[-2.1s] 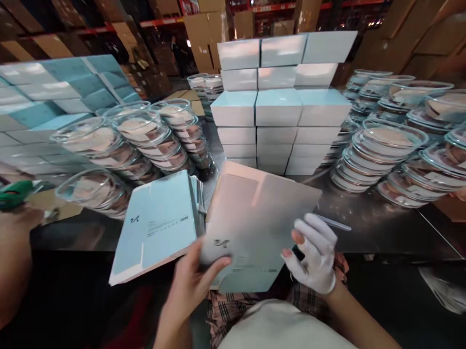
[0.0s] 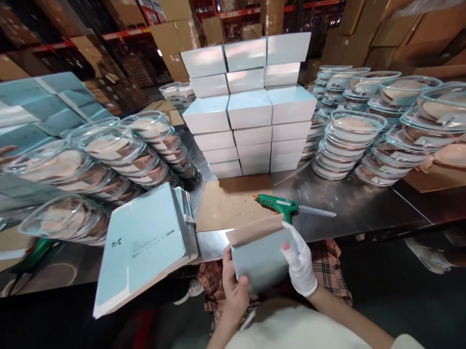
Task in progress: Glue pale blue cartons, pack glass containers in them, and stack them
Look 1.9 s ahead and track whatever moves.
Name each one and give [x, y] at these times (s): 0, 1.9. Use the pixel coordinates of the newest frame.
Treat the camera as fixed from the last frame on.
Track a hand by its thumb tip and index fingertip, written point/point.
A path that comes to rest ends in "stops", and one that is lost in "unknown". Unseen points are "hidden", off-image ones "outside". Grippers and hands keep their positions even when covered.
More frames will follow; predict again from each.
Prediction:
green hot glue gun: [279, 206] [296, 228]
right hand: [282, 244]/[279, 228] [292, 246]/[295, 243]

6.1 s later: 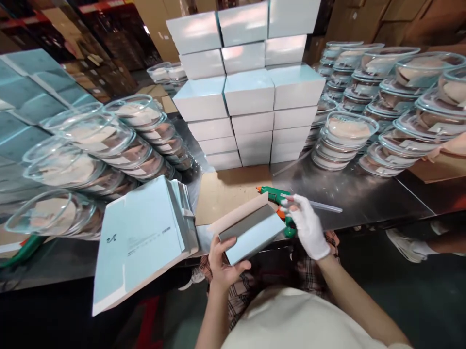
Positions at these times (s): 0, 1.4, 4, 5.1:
pale blue carton: [249, 235] [269, 257] [305, 54] [303, 58]
pale blue carton: [137, 240] [137, 240] [142, 234] [249, 279]
green hot glue gun: [280, 202] [301, 234] [285, 204] [285, 204]
left hand: [248, 266]/[233, 242] [257, 249]/[249, 241] [128, 235]/[100, 250] [239, 285]/[235, 262]
right hand: [286, 208]/[286, 201] [294, 251]/[302, 250] [308, 74]/[310, 46] [288, 268]/[275, 251]

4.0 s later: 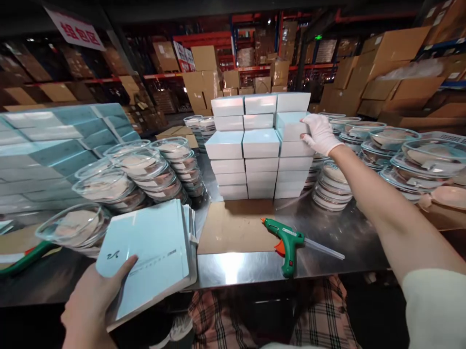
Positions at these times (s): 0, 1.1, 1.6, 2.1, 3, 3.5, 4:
pale blue carton: [146, 257] [245, 321] [262, 293] [264, 289] [258, 301] [270, 291] [262, 290]
green hot glue gun: [285, 239] [285, 239] [285, 239] [285, 239] [301, 230] [302, 243] [303, 257]
left hand: [136, 255]/[107, 269] [234, 328]/[232, 300] [255, 328]/[252, 306] [251, 298]/[239, 285] [245, 280]/[238, 278] [265, 277]/[259, 273] [253, 280]/[247, 275]
right hand: [300, 136]/[301, 121] [286, 306]/[274, 290] [288, 289]/[277, 257] [283, 278]/[282, 256] [293, 248]/[296, 253] unknown

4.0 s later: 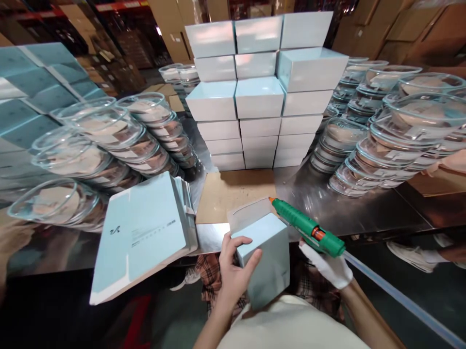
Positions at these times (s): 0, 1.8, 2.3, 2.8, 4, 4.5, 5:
pale blue carton: [264, 257] [270, 231] [249, 234] [232, 236] hidden hidden [260, 231]
green hot glue gun: [308, 228] [304, 209] stops
glass containers with lids: [428, 113] [428, 113] [425, 116] [415, 119] [300, 189] [268, 212] [260, 233]
left hand: [255, 248]/[248, 244] [258, 248]/[227, 230] unknown
right hand: [300, 243]/[304, 242] [297, 258]/[294, 258] [425, 101]/[421, 115] [422, 94]/[419, 109] [294, 233]/[268, 257] [275, 209]/[263, 153] [300, 255]/[289, 216]

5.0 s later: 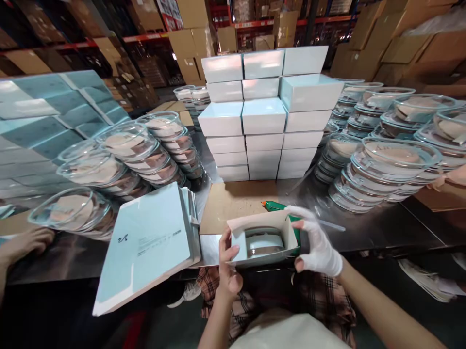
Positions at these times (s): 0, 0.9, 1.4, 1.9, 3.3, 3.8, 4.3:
pale blue carton: [264, 242] [260, 247] [270, 270] [274, 271] [278, 283] [273, 275] [263, 226]
green hot glue gun: [275, 207] [290, 218] [310, 236] hidden [286, 216] stops
left hand: [237, 275]/[241, 252] [252, 263]/[239, 251] [259, 255]/[250, 247] [267, 259]/[258, 250] [261, 257]/[252, 251] [250, 247]/[243, 246] [207, 249]/[207, 226]
right hand: [303, 268]/[291, 228] [290, 233]/[295, 232] [297, 254]/[296, 250] unknown

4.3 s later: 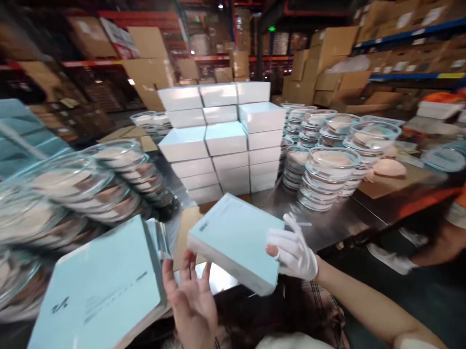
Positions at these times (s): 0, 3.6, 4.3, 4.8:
pale blue carton: [237, 240] [221, 121] stops
pale blue carton: [98, 286] [274, 275] [235, 295] [241, 280]
left hand: [176, 282]/[176, 256] [253, 304]/[247, 290] [226, 290]/[218, 284] [245, 276]/[238, 268]
right hand: [264, 262]/[259, 258] [278, 266]/[282, 241] [268, 233]/[273, 236] unknown

